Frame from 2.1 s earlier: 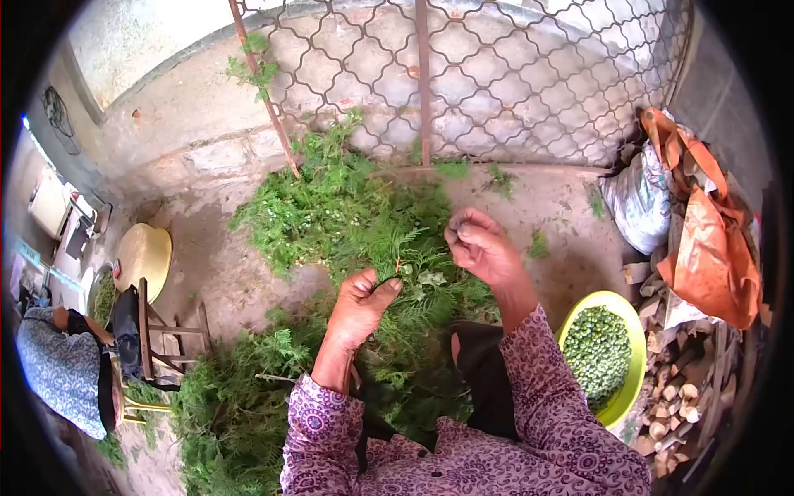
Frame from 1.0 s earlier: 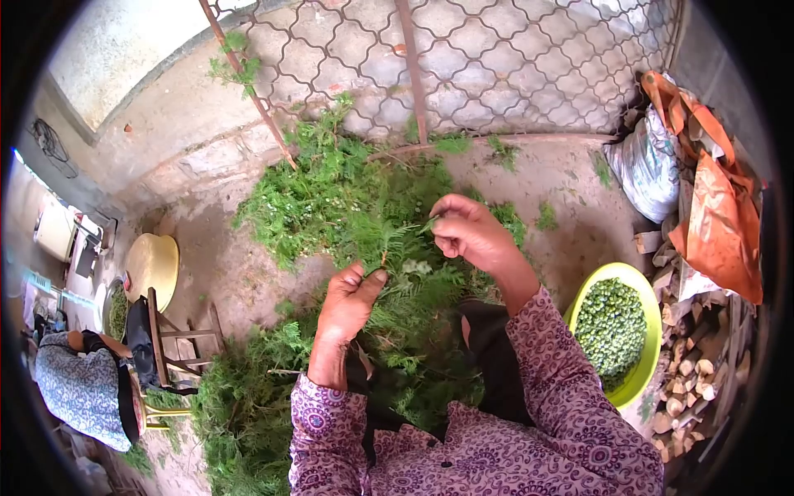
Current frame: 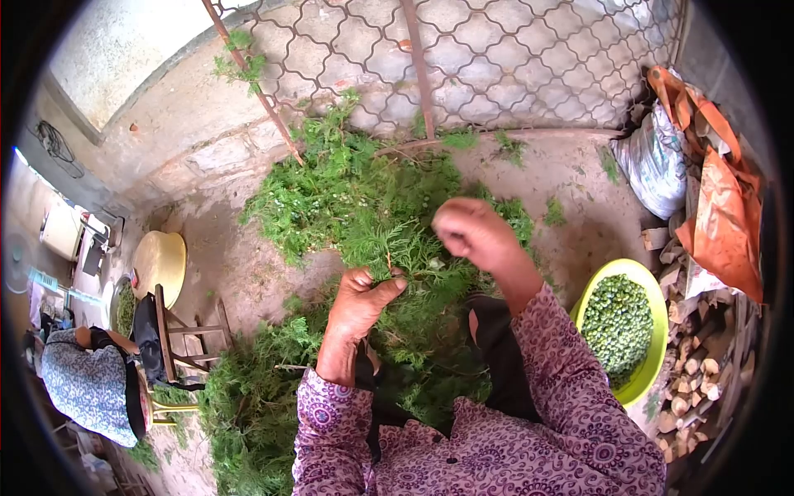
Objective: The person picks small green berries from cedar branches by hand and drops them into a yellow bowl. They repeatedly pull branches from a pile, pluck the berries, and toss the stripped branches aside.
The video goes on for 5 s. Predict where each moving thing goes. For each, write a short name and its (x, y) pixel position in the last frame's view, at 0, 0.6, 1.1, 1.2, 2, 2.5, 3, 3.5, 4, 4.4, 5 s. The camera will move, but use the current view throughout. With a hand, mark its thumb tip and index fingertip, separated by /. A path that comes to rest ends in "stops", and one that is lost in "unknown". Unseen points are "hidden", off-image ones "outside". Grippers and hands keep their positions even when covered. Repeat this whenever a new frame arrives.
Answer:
small cedar sprig: (392, 248) (376, 247) (369, 247) (369, 249) (370, 261) (370, 261) (345, 275) (355, 273) (256, 325) (192, 358) hidden
handful of green berries: hidden hidden (449, 232) (447, 247) (439, 240) (427, 248) (415, 256) (460, 228) hidden hidden hidden
left hand: (401, 281)/(397, 275) (389, 279)/(380, 271) (369, 269)/(356, 276) (368, 265)/(358, 276) (352, 278)/(337, 277) (358, 269)/(365, 259) (305, 274)/(323, 255) (315, 249)/(340, 240) (352, 264)/(365, 261) (207, 360)/(213, 359) (295, 401)/(276, 378)
right hand: (442, 220)/(441, 226) (418, 256)/(419, 261) (443, 214)/(442, 213) (434, 231)/(434, 231) (440, 225)/(433, 228) (390, 259)/(387, 247) (421, 241)/(396, 244) (464, 208)/(452, 212) (627, 324)/(640, 318) (602, 348)/(602, 344) (618, 299)/(617, 284)

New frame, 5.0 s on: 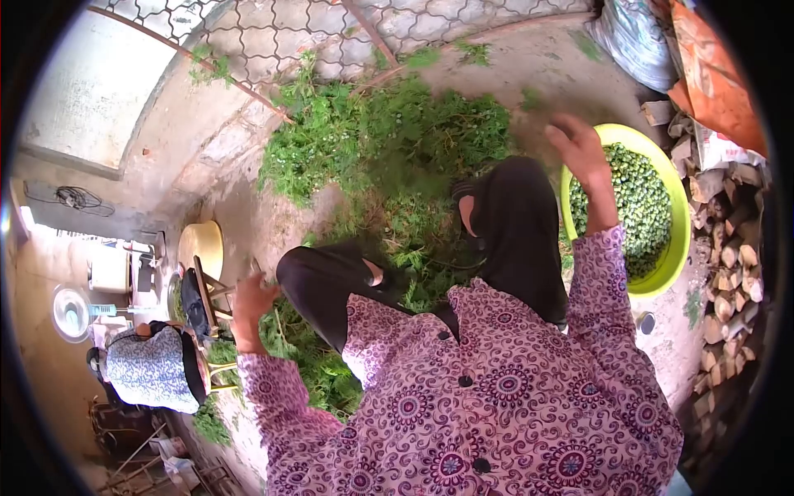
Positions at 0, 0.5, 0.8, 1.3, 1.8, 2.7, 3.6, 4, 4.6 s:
large cedar branch: hidden hidden hidden hidden hidden hidden (390, 177) (372, 147) (310, 114)
left hand: (275, 287)/(262, 273) (311, 219)/(303, 199) (311, 218)/(304, 201) (280, 233)/(270, 213) (282, 237)/(272, 218) (294, 232)/(287, 210) (304, 219)/(297, 199) (316, 213)/(307, 199) (346, 176)/(334, 157)
right hand: (549, 129)/(551, 118) (433, 267)/(432, 256) (422, 249)/(425, 240) (409, 255)/(413, 239) (422, 278)/(424, 274) (396, 234)/(401, 233) (408, 170)/(413, 175) (395, 126)/(400, 131) (329, 83)/(332, 87)

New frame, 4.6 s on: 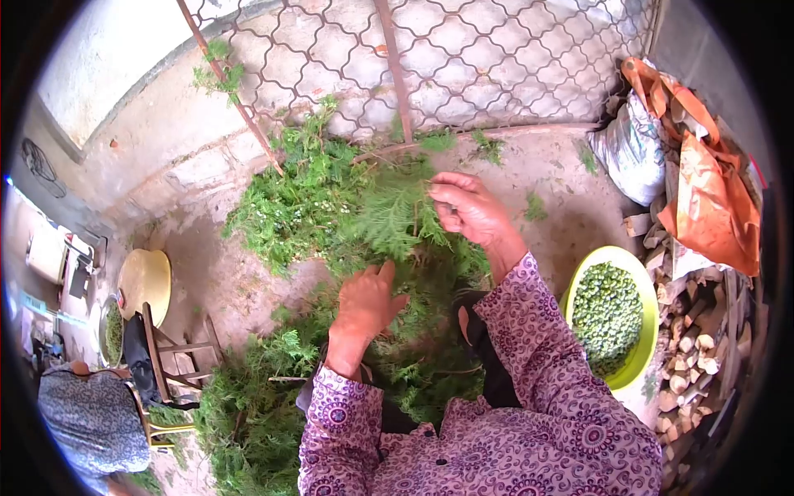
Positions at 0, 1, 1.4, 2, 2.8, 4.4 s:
large cedar branch: (395, 217) (360, 193) (371, 191) (346, 241) (327, 293) (351, 233)
left hand: (405, 296)/(389, 267) (323, 221)/(331, 224) (312, 230)/(317, 227) (270, 241)/(282, 232) (297, 275)/(310, 267) (310, 232)/(326, 226)
right hand: (434, 187)/(435, 192) (445, 168)/(442, 170) (449, 164)/(446, 168) (457, 156)/(452, 167) (408, 258)/(394, 255) (371, 224)/(364, 217)

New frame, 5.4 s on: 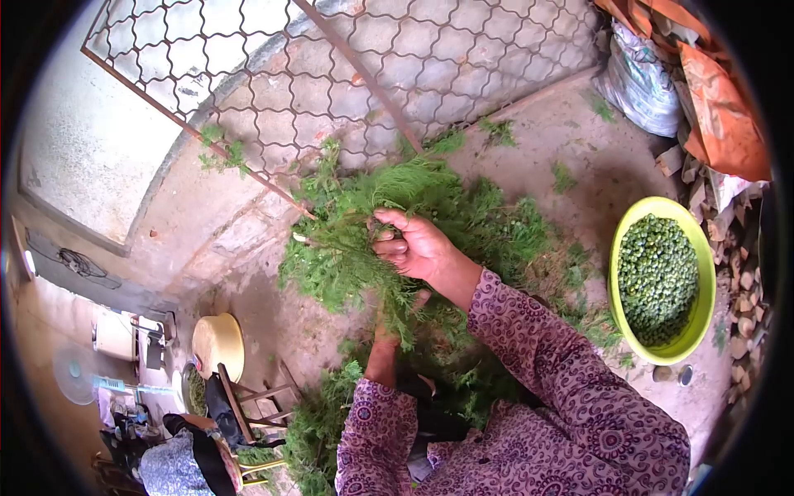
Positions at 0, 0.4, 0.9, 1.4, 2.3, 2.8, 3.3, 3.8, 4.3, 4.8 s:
large cedar branch: (378, 229) (378, 223) (369, 223) (348, 237) (361, 235) (324, 265) (327, 278) stops
left hand: (421, 295)/(411, 286) (418, 285)/(416, 275) (392, 271)/(390, 267) (375, 271)/(376, 263) (381, 276)/(388, 267) (349, 277)/(352, 269) (333, 284)/(339, 271) (335, 286)/(341, 272) (335, 283)/(344, 270) (329, 280)/(338, 267)
right hand: (380, 212)/(386, 218) (389, 192)/(394, 203) (388, 220)/(391, 216) (373, 277)/(382, 275) (381, 267)/(384, 252) (373, 250)/(371, 262) (377, 306)/(393, 289) (381, 308)/(399, 293) (388, 295)/(400, 291) (376, 312)/(393, 297)

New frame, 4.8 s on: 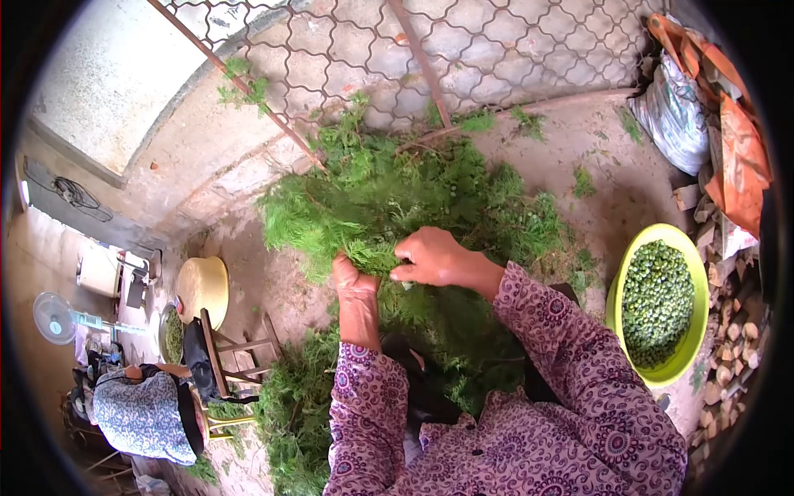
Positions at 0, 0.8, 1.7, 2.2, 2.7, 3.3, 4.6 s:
large cedar branch: (345, 227) (338, 238) (324, 242) (337, 233) (336, 248) (336, 248) (314, 250)
handful of green berries: hidden hidden (412, 254) (434, 222) (433, 245) (418, 260) hidden
left hand: (346, 234)/(358, 221) (341, 238)/(352, 225) (341, 243)/(348, 224) (336, 241)/(347, 230) (296, 255)/(307, 240) (293, 254)/(308, 237) (292, 255)/(314, 231)
right hand: (396, 275)/(415, 262) (401, 272)/(410, 253) (403, 240)/(399, 242) (422, 200)/(421, 213) (412, 265)/(419, 259) (401, 275)/(404, 261) (555, 266)/(552, 245)

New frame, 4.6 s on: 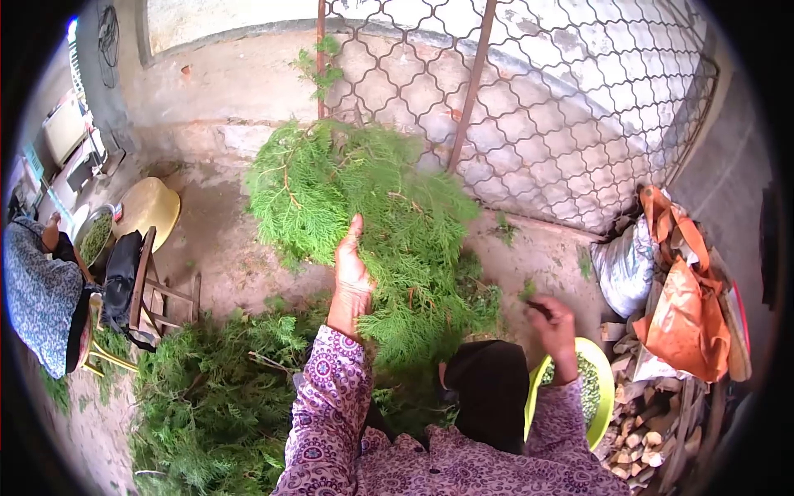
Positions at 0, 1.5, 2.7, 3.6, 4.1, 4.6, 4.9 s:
large cedar branch: (366, 223) (384, 216) (388, 205) (389, 205) (382, 209) (392, 217) (431, 223)
handful of green berries: hidden (478, 268) hidden hidden (464, 257) hidden hidden
left hand: (356, 216)/(366, 211) (372, 211)/(376, 213) (403, 241)/(394, 238) (402, 251)/(391, 248) (392, 248)/(389, 248) (380, 248)/(374, 245) (409, 269)/(402, 264)
right hand: (528, 314)/(531, 299) (482, 269)/(478, 263) (436, 258)/(442, 245) (436, 266)/(437, 251) (464, 251)/(458, 244) (518, 225)/(510, 222) (485, 238)/(477, 249)

